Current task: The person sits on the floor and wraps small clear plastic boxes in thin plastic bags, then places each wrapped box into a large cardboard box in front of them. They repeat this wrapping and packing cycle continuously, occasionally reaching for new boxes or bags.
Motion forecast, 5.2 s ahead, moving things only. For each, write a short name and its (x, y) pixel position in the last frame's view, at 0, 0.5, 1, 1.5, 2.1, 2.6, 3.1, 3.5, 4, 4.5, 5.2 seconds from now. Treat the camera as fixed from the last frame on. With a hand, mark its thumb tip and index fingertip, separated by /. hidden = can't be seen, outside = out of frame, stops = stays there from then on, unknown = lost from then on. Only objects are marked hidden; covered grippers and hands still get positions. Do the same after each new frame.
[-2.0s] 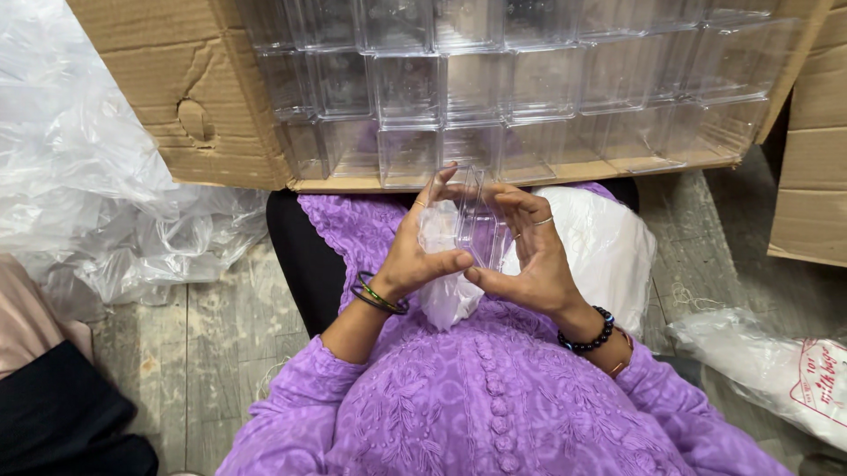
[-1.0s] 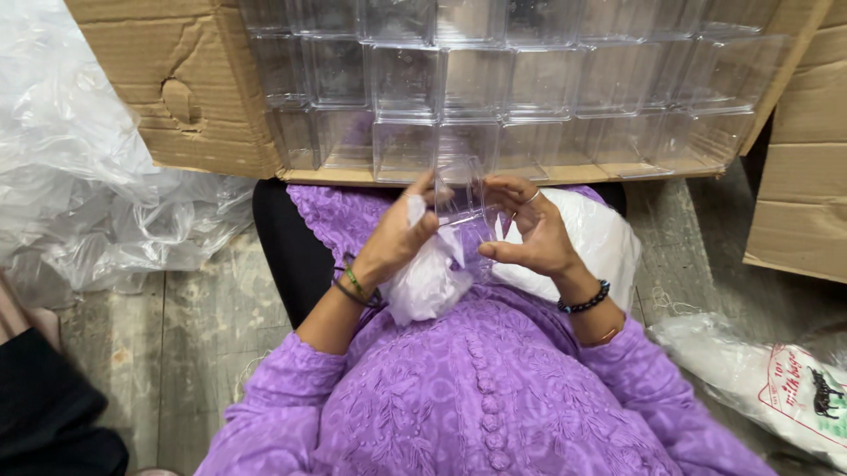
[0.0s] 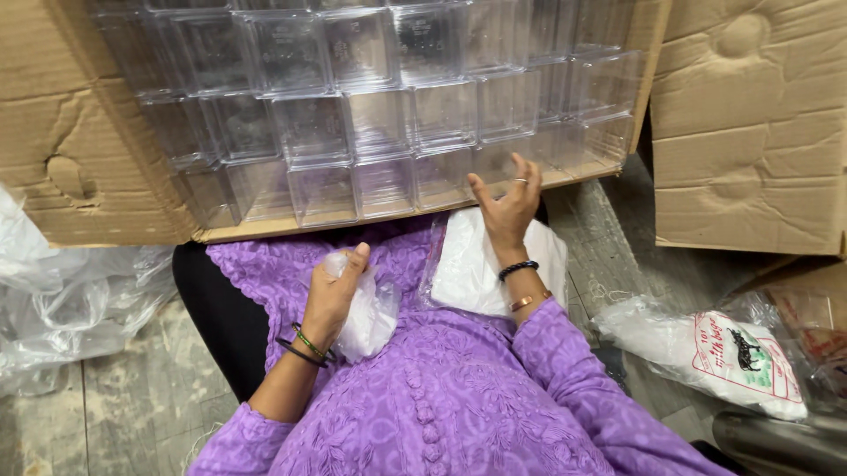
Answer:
crumpled thin plastic bag: (363, 312) (369, 317) (385, 308) (419, 279) (357, 282) (364, 281) (378, 280) (350, 285) (339, 295) (335, 300) (341, 298)
clear plastic box: hidden (554, 154) (550, 160) (437, 241) (360, 242) (365, 239) (394, 236) (375, 244) (387, 250) (381, 254) (375, 244)
left hand: (362, 251)/(368, 271) (378, 284)/(370, 267) (384, 276)/(385, 269) (430, 234)/(428, 188) (336, 226)/(359, 198) (353, 224)/(367, 197) (387, 242)/(391, 194) (365, 263)/(355, 198) (398, 287)/(383, 213) (400, 289)/(384, 216) (353, 265)/(356, 201)
right hand: (472, 177)/(515, 155) (521, 186)/(538, 161) (542, 195)/(540, 190) (477, 271)/(475, 253) (585, 97)/(633, 61) (628, 105)/(637, 80) (413, 269)/(422, 211) (390, 278)/(404, 214) (400, 297)/(406, 222) (399, 300)/(399, 223) (404, 292)/(407, 208)

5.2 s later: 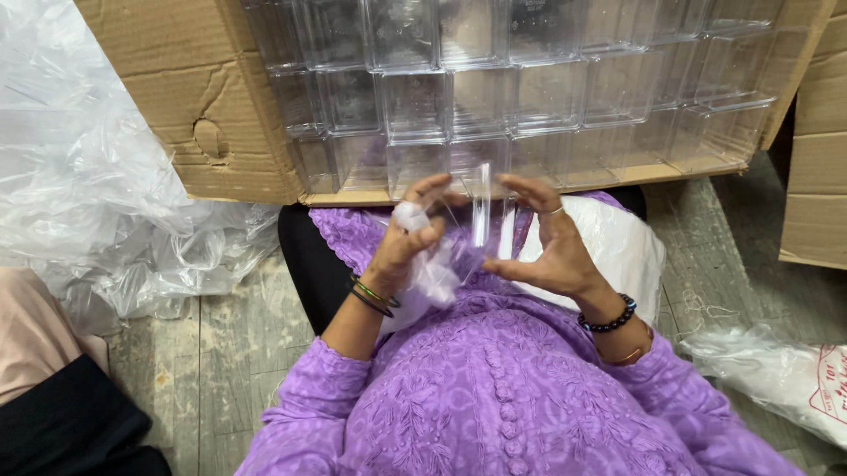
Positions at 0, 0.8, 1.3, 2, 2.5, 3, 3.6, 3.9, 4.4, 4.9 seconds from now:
crumpled thin plastic bag: (423, 271) (408, 258) (405, 248) (431, 283) (414, 269) (431, 281) stops
clear plastic box: (463, 222) (460, 221) (457, 226) (460, 234) (450, 219) (682, 154) (660, 147) (654, 146) (643, 147) hidden
clear plastic box: hidden hidden hidden hidden hidden hidden hidden (721, 130) (719, 123) (829, 102)
left hand: (440, 240)/(446, 179) (466, 265)/(454, 184) (471, 277)/(460, 192) (436, 202)/(465, 190) (471, 251)/(446, 174) (486, 231)/(477, 202) (478, 235)/(477, 228) (470, 232)/(470, 227) (479, 234)/(478, 227) (469, 230)/(467, 226)
right hand: (485, 274)/(499, 189) (477, 269)/(503, 190) (480, 282)/(494, 204) (481, 281)/(465, 208) (472, 268)/(470, 198) (639, 175)/(693, 148) (621, 160)/(676, 128) (617, 152)/(673, 126) (652, 137)/(691, 115) (788, 136)/(783, 138)

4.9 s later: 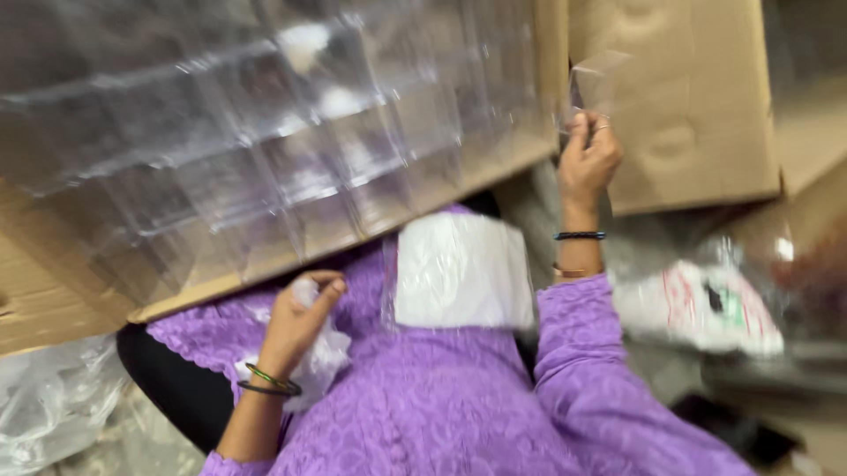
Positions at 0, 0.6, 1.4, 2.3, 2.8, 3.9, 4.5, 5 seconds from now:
crumpled thin plastic bag: (315, 354) (409, 313) (367, 322) (371, 339) (374, 350) (350, 352) (385, 352) (399, 302)
clear plastic box: (596, 90) (435, 292) (402, 279) (384, 299) (382, 312) (377, 304) (418, 311) (433, 260)
clear square plastic lid: hidden hidden (605, 261) (559, 223) (507, 247) (577, 258) (543, 306) (543, 306)
left hand: (340, 287)/(339, 281) (429, 298)/(411, 228) (342, 250)/(370, 237) (349, 276)/(382, 253) (363, 297)/(397, 259) (318, 290)/(361, 262) (392, 297)/(410, 257) (406, 230)/(417, 223)
right hand: (579, 123)/(577, 125) (467, 326)/(466, 310) (595, 268)/(602, 251) (609, 238)/(596, 238) (551, 254)/(530, 244) (567, 271)/(563, 252) (510, 273)/(514, 260) (693, 251)/(705, 251)

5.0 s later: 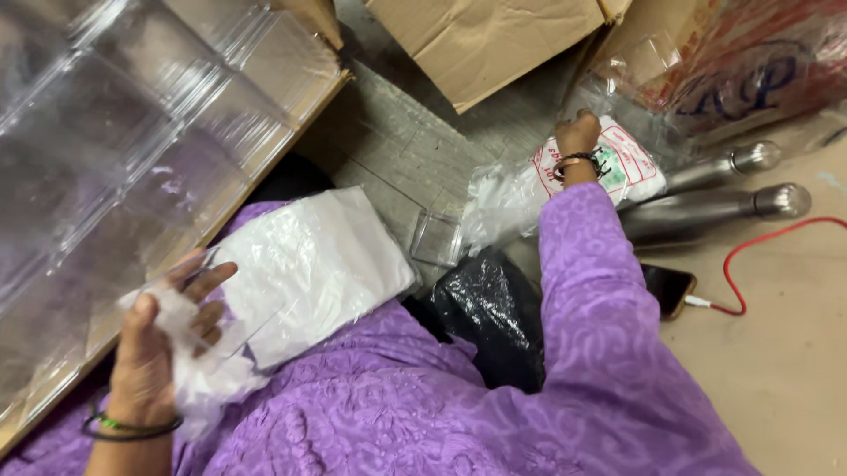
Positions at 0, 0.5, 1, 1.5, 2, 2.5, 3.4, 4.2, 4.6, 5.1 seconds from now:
crumpled thin plastic bag: (201, 370) (209, 351) (216, 338) (203, 353) (146, 425) (64, 469) outside outside outside outside
clear plastic box: (199, 317) (227, 296) (236, 285) (193, 295) (100, 377) (76, 417) (98, 420) (87, 450) (79, 448) (87, 443)
clear square plastic lid: (593, 108) (593, 108) (591, 104) (489, 141) (187, 314) (101, 400) (105, 412) (101, 436) stops
left hand: (142, 300)/(201, 256) (153, 283)/(207, 252) (162, 269)/(213, 245) (146, 288)/(209, 243) (119, 397)/(120, 297) (174, 430)/(57, 354) (143, 454)/(35, 362) (157, 475)/(68, 361) outside/(64, 361) (150, 461)/(58, 361)
right hand: (565, 114)/(576, 108) (556, 124)/(588, 109) (564, 115)/(604, 104) (557, 156)/(493, 109) (233, 341)/(195, 260) (200, 423)/(111, 374) (197, 407)/(107, 358) (192, 450)/(100, 406) (195, 451)/(101, 410) (182, 451)/(96, 395)

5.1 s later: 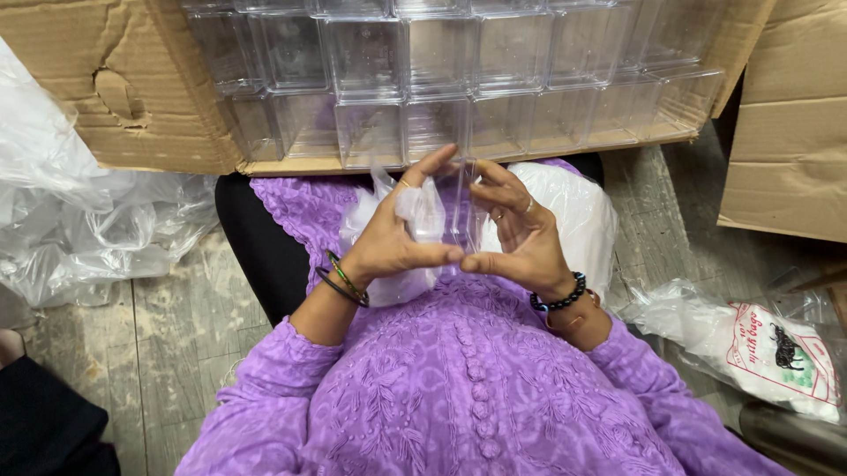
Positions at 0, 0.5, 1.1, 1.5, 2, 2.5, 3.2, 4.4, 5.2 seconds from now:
crumpled thin plastic bag: (397, 245) (401, 245) (410, 255) (383, 233) (390, 221) (391, 219) (365, 213) (376, 207) (364, 220)
clear plastic box: (443, 212) (433, 195) (428, 187) (427, 218) (624, 119) (641, 59) (620, 43) stops
clear square plastic lid: (466, 212) (448, 206) (437, 181) (431, 208) (622, 114) (640, 52) hidden hidden hidden
left hand: (454, 255)/(446, 152) (427, 185)/(421, 140) (388, 156)/(426, 160) (416, 226)/(406, 180) (453, 195)/(443, 178) (414, 162)/(418, 177) (363, 142)/(373, 157) (399, 138)/(400, 149) (406, 162)/(406, 175)
right hand: (468, 267)/(473, 190) (466, 235)/(458, 180) (440, 233)/(460, 168) (441, 269)/(444, 208) (581, 145)/(644, 100) (601, 60)/(650, 21) outside outside (588, 5)/outside

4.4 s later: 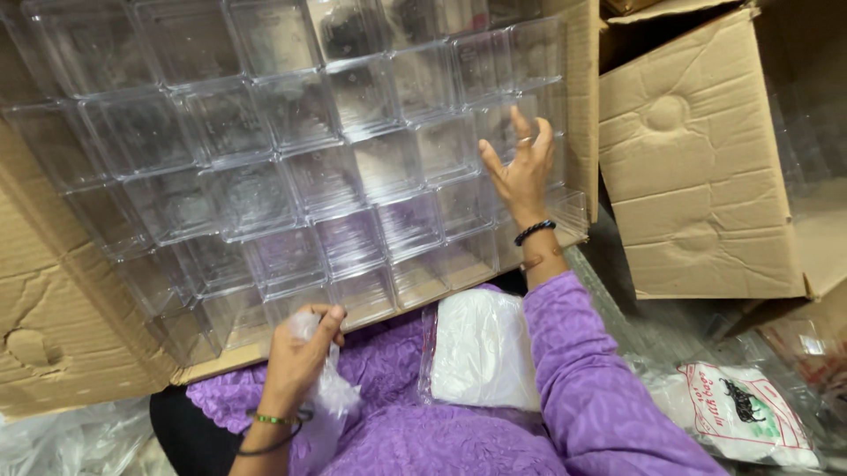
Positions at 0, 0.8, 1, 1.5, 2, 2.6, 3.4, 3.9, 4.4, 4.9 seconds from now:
crumpled thin plastic bag: (326, 390) (317, 402) (338, 397) (347, 411) (363, 408) (422, 390) (436, 396) (429, 419) (372, 404) (369, 425)
shallow clear plastic box half: hidden hidden hidden hidden hidden (677, 323) (576, 365) (467, 375) (374, 339) (358, 362)
clear plastic box half: hidden hidden hidden hidden hidden (685, 324) (622, 351) (505, 376) (459, 358) (415, 342)
flat pack of white bags: (484, 350) (484, 350) (484, 350) (484, 350) (484, 350) (484, 350) (531, 363) (572, 361) stops
left hand: (337, 314)/(340, 321) (350, 328)/(353, 339) (361, 330)/(365, 336) (383, 336)/(382, 344) (398, 361)/(398, 367) (463, 346)/(456, 351) (501, 382)/(498, 331) (439, 344)/(461, 313) (291, 317)/(400, 304) (308, 340)/(389, 311)
right hand: (482, 146)/(517, 107) (475, 168)/(500, 125) (546, 184)/(576, 148) (539, 205)/(575, 187) (649, 329)/(652, 330) (659, 328)/(664, 329) (604, 353)/(609, 352) (501, 420)/(512, 386) (628, 383)/(661, 388) (446, 332)/(437, 301)

